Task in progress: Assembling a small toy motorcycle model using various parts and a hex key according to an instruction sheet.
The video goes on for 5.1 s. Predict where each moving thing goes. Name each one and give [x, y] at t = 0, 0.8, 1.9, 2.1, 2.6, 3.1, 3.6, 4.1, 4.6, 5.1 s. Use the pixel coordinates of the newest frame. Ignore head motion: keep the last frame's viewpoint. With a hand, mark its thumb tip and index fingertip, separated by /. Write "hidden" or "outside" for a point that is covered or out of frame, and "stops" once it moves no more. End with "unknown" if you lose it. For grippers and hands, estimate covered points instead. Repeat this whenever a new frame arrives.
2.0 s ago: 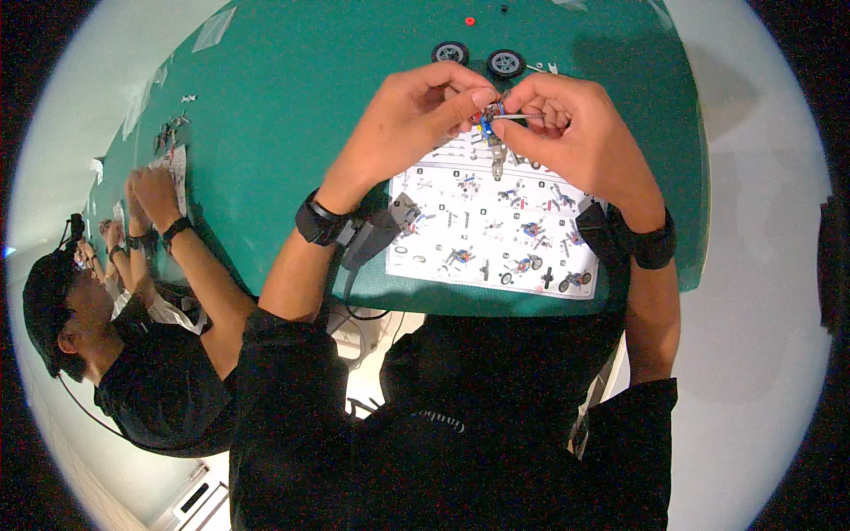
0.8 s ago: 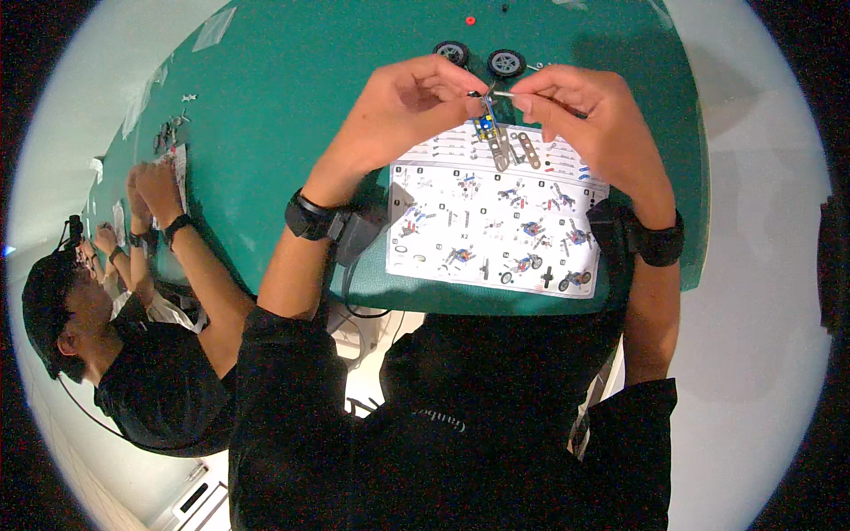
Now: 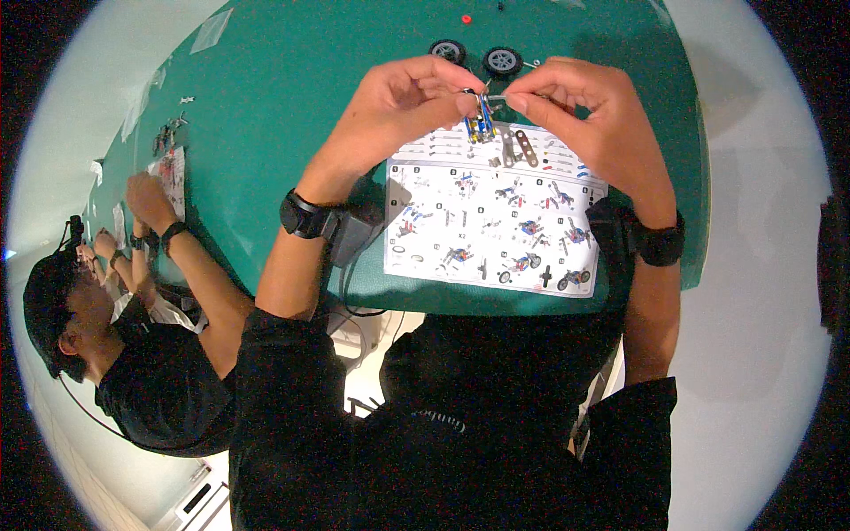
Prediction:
blue and silver toy motorcycle frame: [479, 123] [484, 135] [481, 140] [480, 140] [475, 137] [473, 141] [477, 159] stops
silver hex key: [503, 97] [507, 110] [520, 114] [518, 113] [517, 106] [507, 114] [517, 131] [523, 131] stops
left hand: [474, 103]/[483, 93] [479, 117]/[486, 106] [472, 116]/[484, 107] [471, 116]/[483, 107] [467, 115]/[479, 105] [470, 117]/[479, 108] [474, 133]/[485, 123] [481, 135]/[491, 124] stops
right hand: [521, 104]/[525, 98] [525, 117]/[533, 110] [523, 124]/[530, 116] [524, 124]/[532, 116] [521, 116]/[525, 104] [515, 125]/[522, 119] [516, 142]/[527, 135] [510, 137]/[521, 130] [520, 141]/[531, 128] [515, 141]/[530, 127]

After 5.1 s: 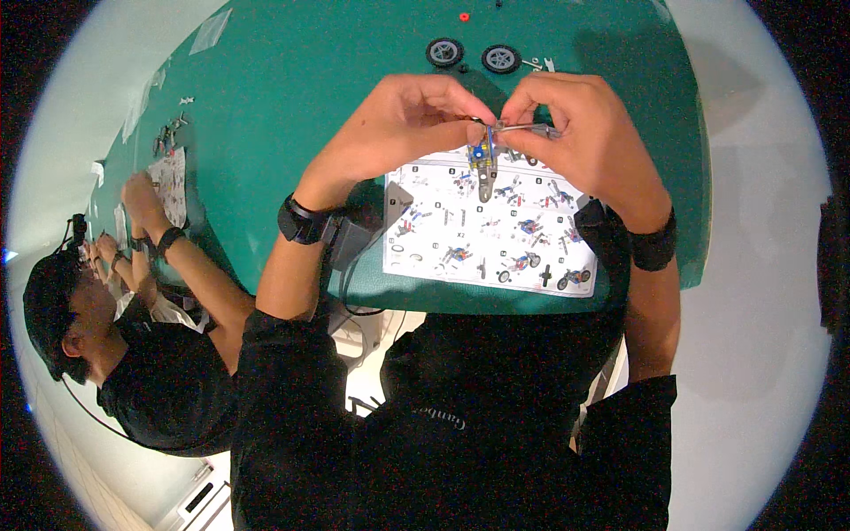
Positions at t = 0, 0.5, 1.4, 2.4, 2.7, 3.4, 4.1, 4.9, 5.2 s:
blue and silver toy motorcycle frame: [482, 157] [478, 146] [470, 118] [471, 117] [470, 120] [479, 111] [496, 107] stops
silver hex key: [523, 127] [510, 116] hidden [507, 85] [504, 92] [508, 75] [525, 61] [523, 45] [530, 45]
small metal bracket with black screw: hidden hidden [457, 87] [458, 85] [457, 89] [463, 81] [473, 78] stops
left hand: [479, 132]/[490, 122] [474, 123]/[485, 114] [460, 97]/[472, 84] [459, 92]/[470, 83] [457, 96]/[468, 87] [469, 97]/[476, 86] [478, 94]/[481, 72] unknown
right hand: [514, 138]/[529, 124] [522, 132]/[521, 118] [532, 140]/[542, 129] [540, 86]/[528, 64] [535, 94]/[529, 79] [526, 75]/[540, 100] [525, 62]/[498, 60] [513, 64]/[507, 61] [507, 62]/[501, 63]

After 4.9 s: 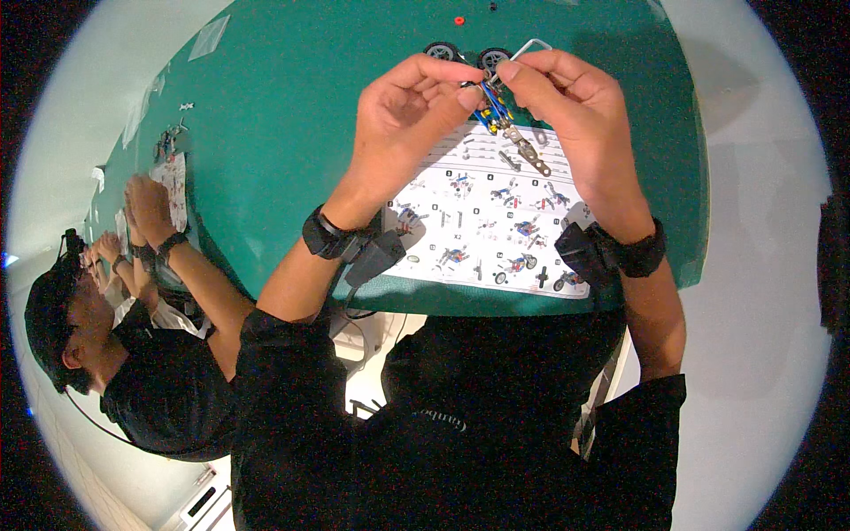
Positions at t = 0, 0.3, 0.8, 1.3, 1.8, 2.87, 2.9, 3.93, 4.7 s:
blue and silver toy motorcycle frame: [494, 116] [496, 114] [492, 111] [496, 111] [493, 119] [474, 125] [474, 124] [487, 126] [487, 126]
silver hex key: [518, 54] [525, 55] [516, 53] [521, 61] [525, 69] [528, 77] [528, 74] hidden hidden
right hand: [508, 74]/[503, 72] [502, 73]/[497, 74] [504, 65]/[483, 69] [496, 72]/[485, 71] [502, 90]/[493, 87] [506, 94]/[513, 96] [506, 95]/[516, 97] [513, 92]/[531, 90] [500, 85]/[498, 80]

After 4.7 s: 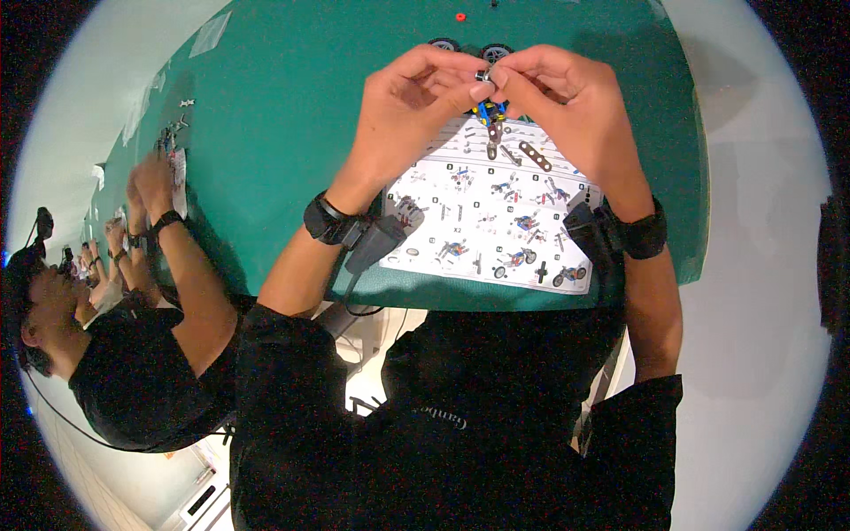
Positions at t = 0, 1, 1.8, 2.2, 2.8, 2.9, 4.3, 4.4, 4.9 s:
left hand: [482, 89]/[480, 67] [470, 86]/[467, 61] [470, 90]/[468, 71] [470, 94]/[469, 76] [470, 99]/[469, 82] [469, 93]/[468, 81] [468, 83]/[472, 54] [467, 84]/[476, 55] [475, 93]/[490, 69]
right hand: [501, 78]/[499, 74] [498, 82]/[496, 68] [502, 80]/[491, 69] [500, 91]/[490, 80] [505, 87]/[485, 87] [500, 91]/[484, 91] [523, 95]/[527, 89] [514, 82]/[520, 73] [502, 94]/[499, 90]

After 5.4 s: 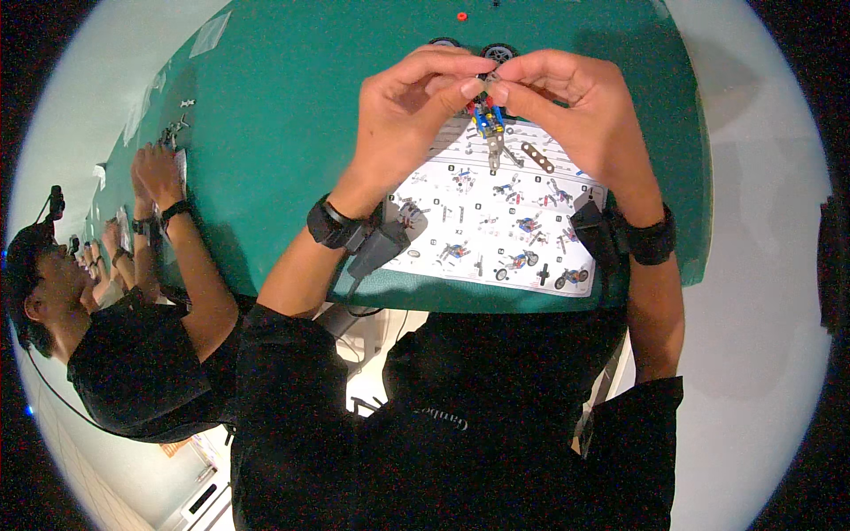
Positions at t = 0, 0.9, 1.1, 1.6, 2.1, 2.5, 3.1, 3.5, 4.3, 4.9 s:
left hand: [480, 91]/[489, 69] [474, 74]/[477, 56] [475, 76]/[477, 58] [472, 71]/[481, 48] [466, 68]/[482, 52] [467, 73]/[483, 54] [475, 84]/[472, 66] [471, 87]/[471, 74] stops
right hand: [500, 92]/[500, 85] [491, 82]/[490, 71] [491, 83]/[491, 75] [497, 75]/[493, 67] [496, 77]/[493, 63] [504, 76]/[494, 64] [506, 68]/[502, 54] [502, 80]/[492, 72] [507, 80]/[486, 79] [507, 82]/[492, 74]

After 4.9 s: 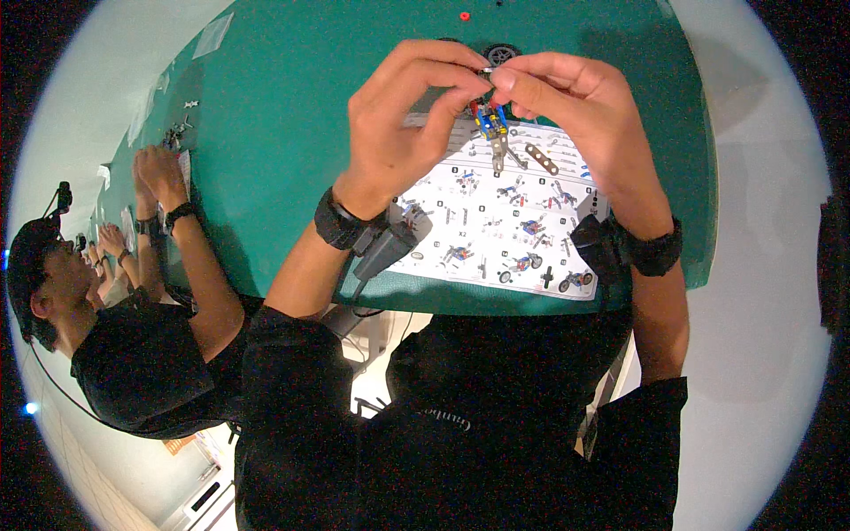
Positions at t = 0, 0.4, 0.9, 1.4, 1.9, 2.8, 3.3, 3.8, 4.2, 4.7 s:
silver hex key: hidden hidden hidden hidden hidden [531, 80] [535, 56] [525, 51] [524, 51] [517, 45]
small metal bracket with black screw: [487, 73] [488, 75] [484, 84] [483, 83] [470, 62] [487, 75] [494, 74] stops
left hand: [470, 87]/[474, 77] [474, 88]/[479, 82] [484, 94]/[471, 72] [484, 90]/[465, 72] [468, 77]/[471, 44] [469, 76]/[488, 56] [481, 78]/[499, 52] [482, 79]/[497, 53] [484, 82]/[498, 59] [483, 79]/[492, 61]
right hand: [510, 82]/[494, 74] [513, 80]/[494, 73] [500, 81]/[489, 77] [496, 79]/[492, 71] [507, 71]/[502, 61] [542, 108]/[554, 103] [539, 72]/[532, 63] [532, 64]/[518, 56] [523, 66]/[520, 58] [516, 54]/[516, 51]

